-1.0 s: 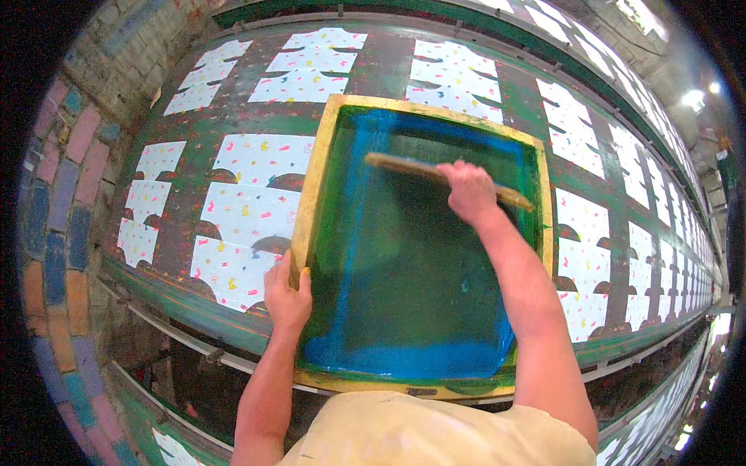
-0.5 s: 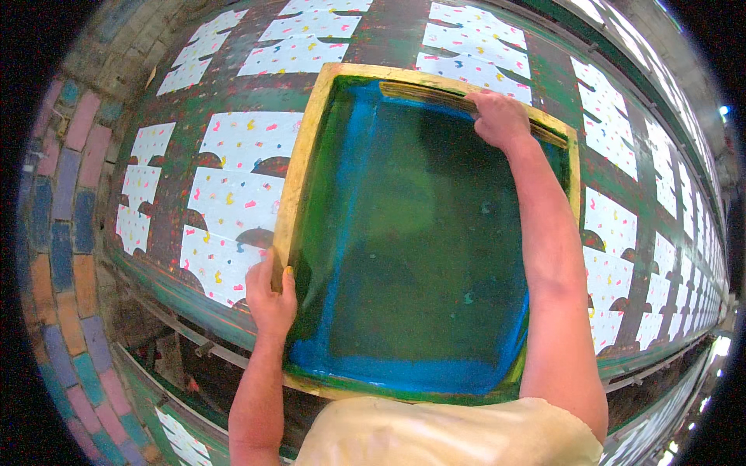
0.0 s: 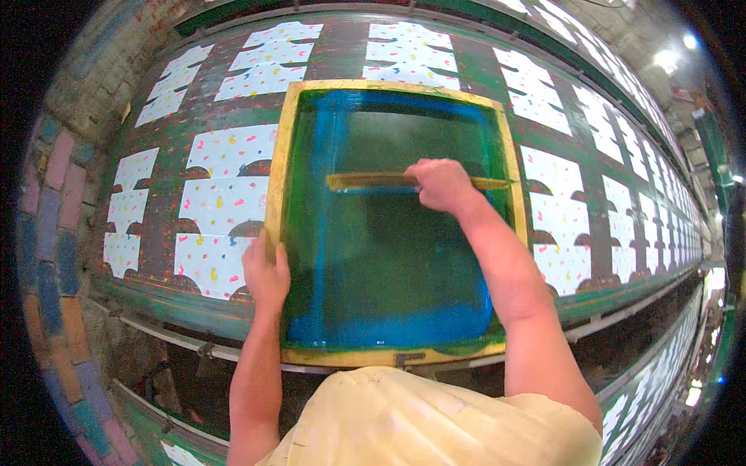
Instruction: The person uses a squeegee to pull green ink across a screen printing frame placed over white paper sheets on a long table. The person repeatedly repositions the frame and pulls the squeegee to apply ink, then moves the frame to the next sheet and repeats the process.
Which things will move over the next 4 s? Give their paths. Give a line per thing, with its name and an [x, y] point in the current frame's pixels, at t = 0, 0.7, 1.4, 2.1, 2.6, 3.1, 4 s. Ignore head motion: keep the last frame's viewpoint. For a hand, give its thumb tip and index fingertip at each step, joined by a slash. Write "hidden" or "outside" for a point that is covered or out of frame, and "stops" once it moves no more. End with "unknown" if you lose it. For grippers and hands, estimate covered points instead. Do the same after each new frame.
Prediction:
wooden screen printing frame: [396, 221] [405, 221] [410, 218] [415, 213] [499, 210] [547, 222] [531, 223]
wooden squeegee: [417, 182] [403, 334] [398, 337] [401, 343] [486, 331] [544, 323] [545, 321]
left hand: [279, 248]/[262, 231] [284, 240]/[265, 232] [270, 233]/[249, 241] [271, 245]/[255, 243] [351, 238]/[334, 244] [452, 249]/[433, 251] [463, 259]/[443, 250]
right hand: [422, 187]/[415, 180] [395, 359]/[396, 333] [506, 282]/[522, 256] [518, 269]/[531, 242] [566, 259]/[575, 237] [597, 265]/[604, 245] [576, 334]/[576, 318]

